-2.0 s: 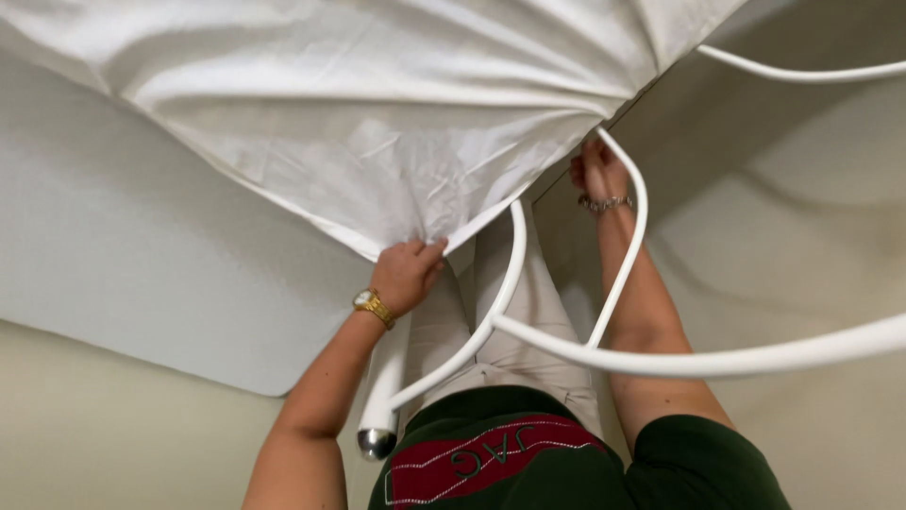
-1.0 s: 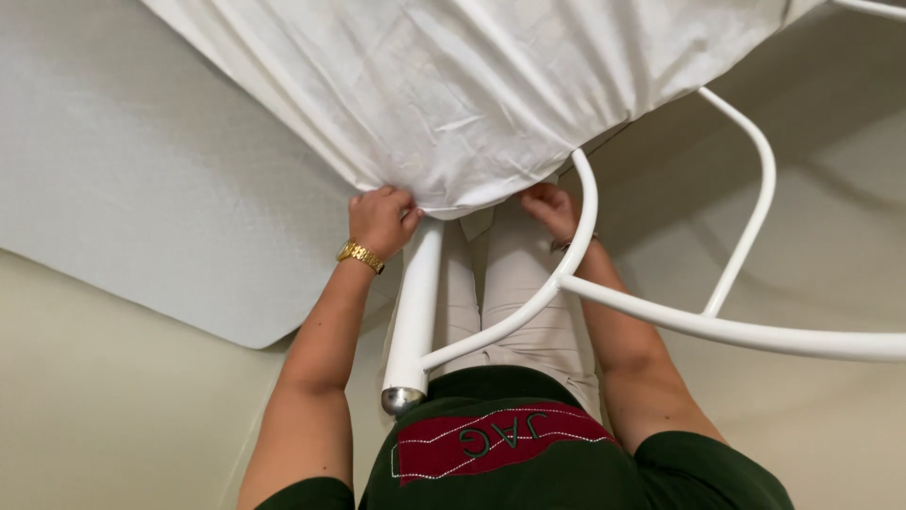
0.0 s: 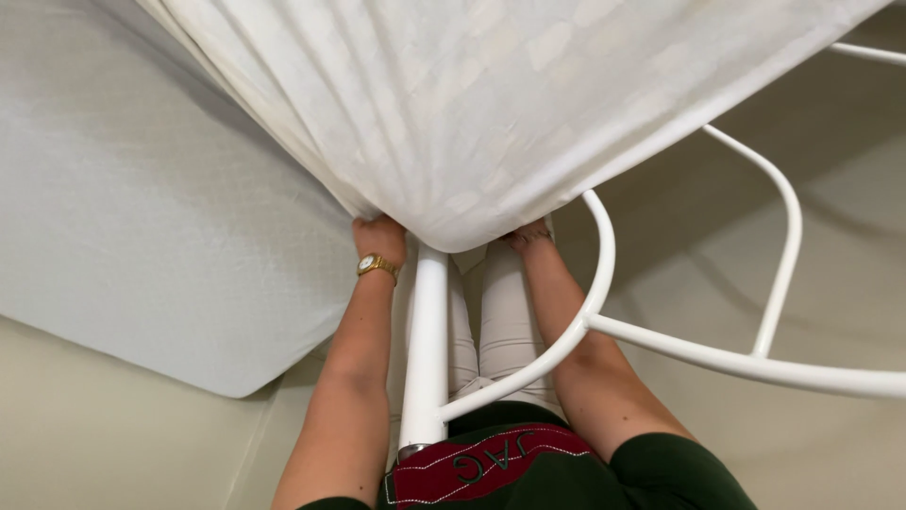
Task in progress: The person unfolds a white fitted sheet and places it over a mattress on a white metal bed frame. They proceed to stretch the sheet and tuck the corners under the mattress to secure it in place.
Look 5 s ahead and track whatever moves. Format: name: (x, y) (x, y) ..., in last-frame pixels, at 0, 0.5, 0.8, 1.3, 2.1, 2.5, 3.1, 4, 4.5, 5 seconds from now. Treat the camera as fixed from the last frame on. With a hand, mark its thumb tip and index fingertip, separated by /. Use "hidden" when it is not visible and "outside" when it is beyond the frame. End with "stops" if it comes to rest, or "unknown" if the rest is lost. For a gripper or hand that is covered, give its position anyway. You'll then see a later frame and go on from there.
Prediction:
white fitted sheet: (474, 85) (451, 123) outside stops
left hand: (395, 228)/(396, 232) (398, 249)/(397, 249) (404, 260)/(398, 255) (452, 318)/(449, 299) (451, 299)/(450, 281) (458, 309)/(449, 299) (456, 316)/(452, 293) (382, 263)/(375, 251) (410, 255)/(409, 245) (405, 306)/(400, 300)
right hand: (515, 202)/(518, 200) (513, 212)/(515, 208) (527, 263)/(526, 259) (514, 296)/(517, 280) (482, 347)/(472, 327) (485, 343)/(478, 325) (472, 321)/(466, 303) (386, 253)/(382, 227) (416, 257)/(409, 224) (407, 319)/(394, 290)

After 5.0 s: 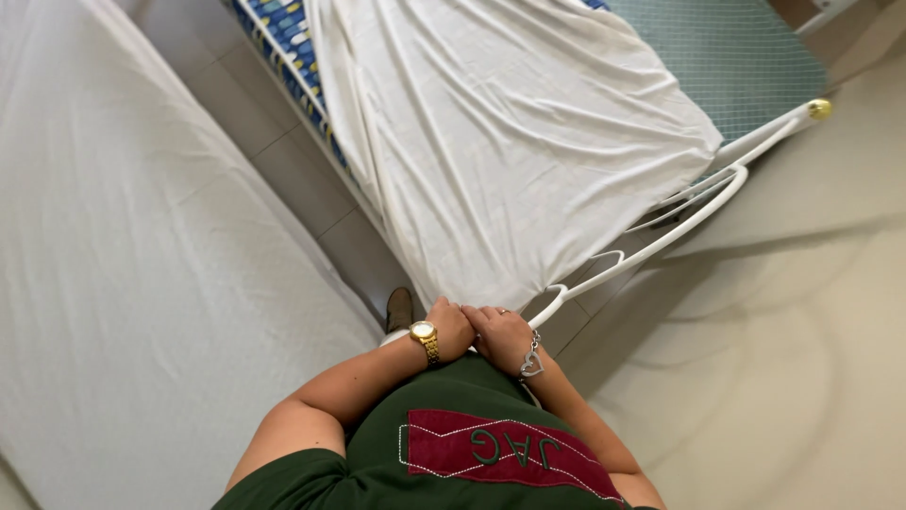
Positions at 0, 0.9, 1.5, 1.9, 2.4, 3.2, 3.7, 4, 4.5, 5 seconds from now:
left hand: (471, 338)/(466, 335) (414, 269)/(410, 270) (395, 232)/(391, 234) (408, 230)/(403, 234) (358, 187)/(358, 195) (205, 77)/(219, 85) (201, 10)/(215, 15) outside/(212, 1) outside outside
right hand: (475, 338)/(464, 306) (419, 254)/(420, 240) (402, 214)/(396, 208) (419, 221)/(419, 214) (369, 181)/(369, 172) (208, 65)/(206, 57) outside outside outside outside

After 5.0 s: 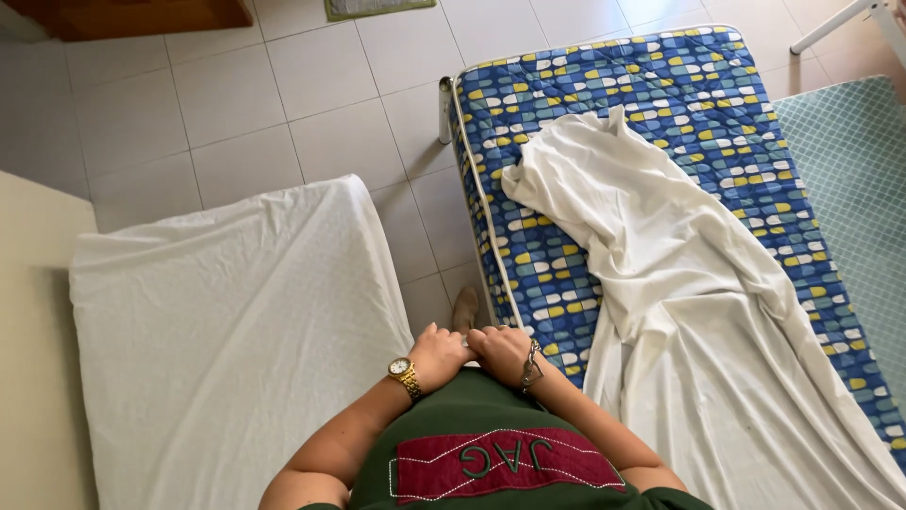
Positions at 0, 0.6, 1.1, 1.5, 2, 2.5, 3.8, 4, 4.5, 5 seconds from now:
white fitted sheet: (701, 326) (701, 326) (701, 326) (702, 376) (691, 387) (711, 378) (599, 285) (581, 256) (599, 253) (611, 230)
left hand: (465, 356)/(473, 359) (487, 219)/(495, 220) (524, 197)/(540, 198) (522, 171)/(525, 175) (559, 190)/(542, 194) (565, 135)/(603, 128) outside outside outside outside
right hand: (474, 352)/(477, 341) (504, 211)/(506, 201) (557, 231)/(565, 229) (534, 189)/(546, 191) (522, 194)/(546, 197) (549, 172)/(560, 172) (453, 20)/(459, 26) outside outside outside

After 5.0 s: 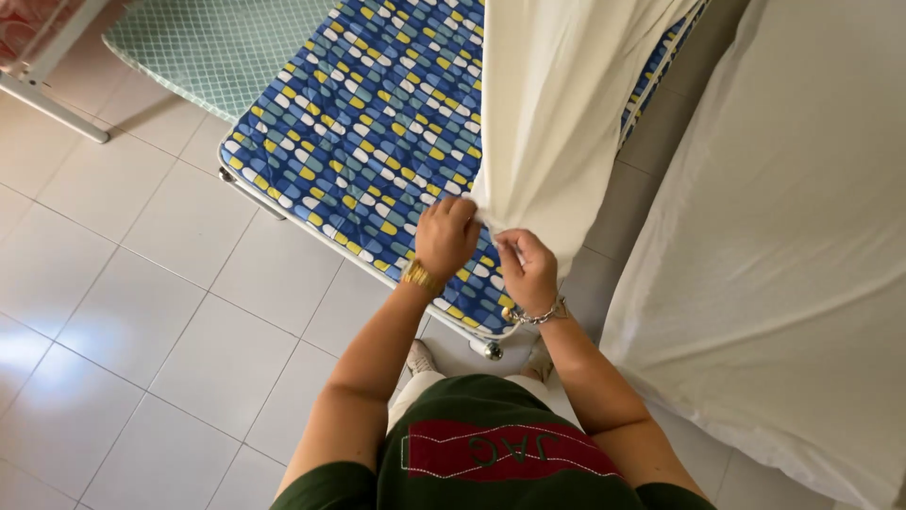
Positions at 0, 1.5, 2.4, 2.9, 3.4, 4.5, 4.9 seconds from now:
white fitted sheet: (559, 78) (404, 16) outside outside outside (271, 5) (272, 10)
left hand: (481, 219)/(476, 214) (214, 162)/(218, 154) (216, 105)/(224, 102) (165, 92)/(172, 88) (178, 129)/(187, 120) (240, 136)/(237, 150) (208, 147)/(211, 154)
right hand: (502, 242)/(501, 240) (343, 175)/(339, 176) (203, 119)/(202, 116) (220, 124)/(229, 128) (207, 138)/(211, 141) (243, 170)/(244, 168) (227, 155)/(227, 153)

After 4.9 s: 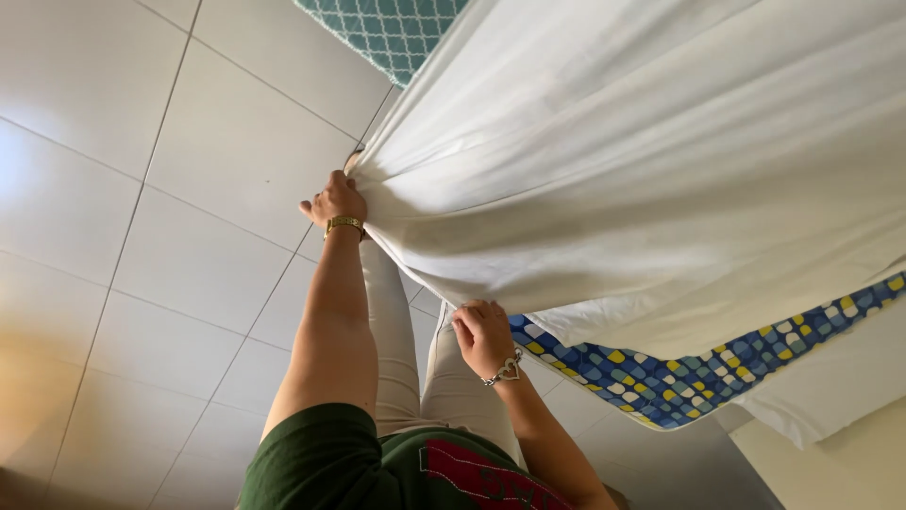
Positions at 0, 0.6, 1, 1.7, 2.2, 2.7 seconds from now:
white fitted sheet: (665, 156) (744, 181) (794, 210) (844, 321) (852, 408) (849, 390)
left hand: (351, 183)/(351, 186) (512, 342)/(534, 301) (520, 348)/(529, 340) (529, 395)/(524, 374) outside (700, 496)/(703, 497)
right hand: (457, 320)/(459, 319) (607, 319)/(588, 324) (729, 389)/(721, 366) (769, 509)/(769, 493) (727, 500)/(714, 484) (803, 480)/(784, 460)

